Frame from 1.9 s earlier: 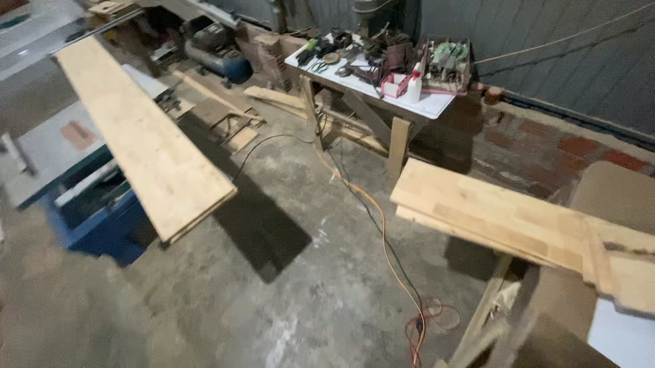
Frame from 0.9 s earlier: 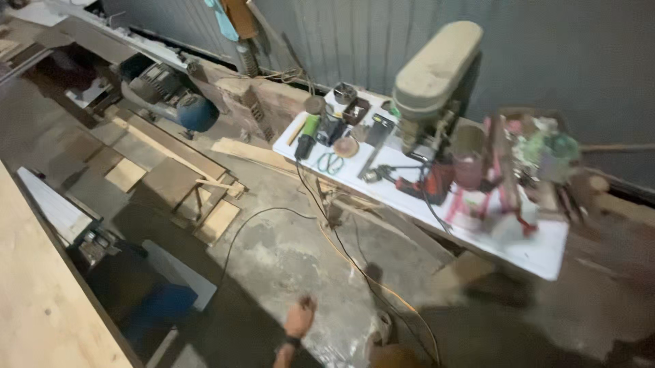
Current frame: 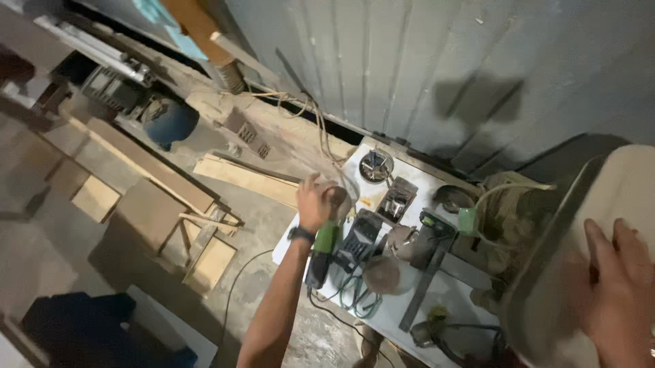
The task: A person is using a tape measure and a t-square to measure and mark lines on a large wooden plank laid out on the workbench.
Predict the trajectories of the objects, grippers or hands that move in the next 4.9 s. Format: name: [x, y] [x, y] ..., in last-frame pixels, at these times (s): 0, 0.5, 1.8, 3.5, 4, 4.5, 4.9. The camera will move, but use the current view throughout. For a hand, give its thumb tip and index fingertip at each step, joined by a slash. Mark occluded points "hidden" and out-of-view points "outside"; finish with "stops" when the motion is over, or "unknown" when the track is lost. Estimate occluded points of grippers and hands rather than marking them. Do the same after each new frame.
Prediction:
left hand: [332, 193]/[335, 185] [362, 183]/[368, 174] unknown
right hand: [574, 255]/[590, 226] [579, 262]/[597, 234] outside outside outside outside unknown

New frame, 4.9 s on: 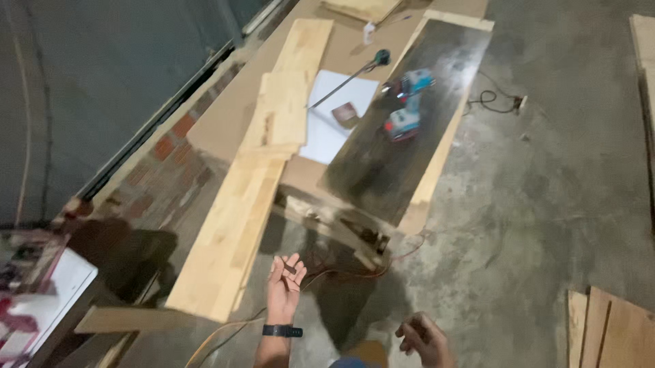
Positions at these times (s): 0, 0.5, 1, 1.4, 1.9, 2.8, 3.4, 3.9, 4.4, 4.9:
blue cordless drill: [409, 102] [409, 102] [412, 165] [435, 140] [488, 93] [603, 91] [595, 90] [589, 57] [514, 81] [469, 118]
small dark drill bit: [288, 268] [340, 193] [345, 178] [390, 174] [417, 140] [578, 165] [542, 166] hidden hidden hidden
left hand: [277, 259]/[286, 260] [331, 188]/[339, 191] [334, 179]/[345, 174] [377, 180]/[385, 171] [413, 145]/[416, 136] [572, 164]/[571, 159] [528, 172]/[533, 161] [501, 147]/[499, 139] [458, 134]/[465, 135] [428, 156]/[427, 155]
right hand: [408, 322]/[403, 331] [493, 291]/[485, 283] [471, 236]/[459, 221] [398, 182]/[384, 173] [451, 144]/[428, 139] [572, 153]/[547, 155] [568, 145]/[551, 143] [542, 118]/[508, 113] [485, 111]/[469, 119] [456, 135]/[442, 140]

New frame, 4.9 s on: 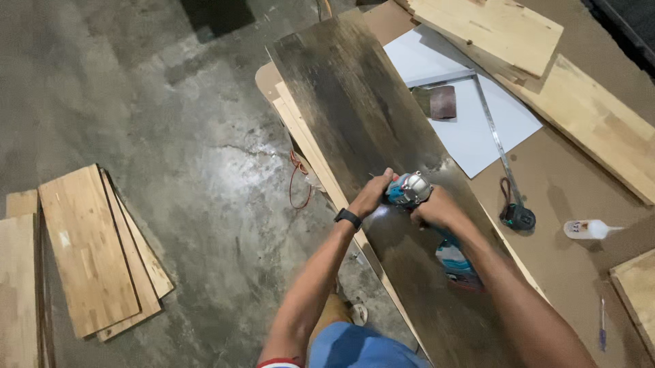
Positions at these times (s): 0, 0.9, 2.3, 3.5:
blue cordless drill: [422, 210] [443, 219] [447, 196] [420, 173]
left hand: [394, 171]/[402, 186] [392, 179]/[399, 181] [402, 147]/[410, 149] [355, 216]/[337, 213]
right hand: [414, 221]/[415, 205] [393, 204]/[396, 200] [405, 189]/[412, 192] [389, 165]/[392, 167]

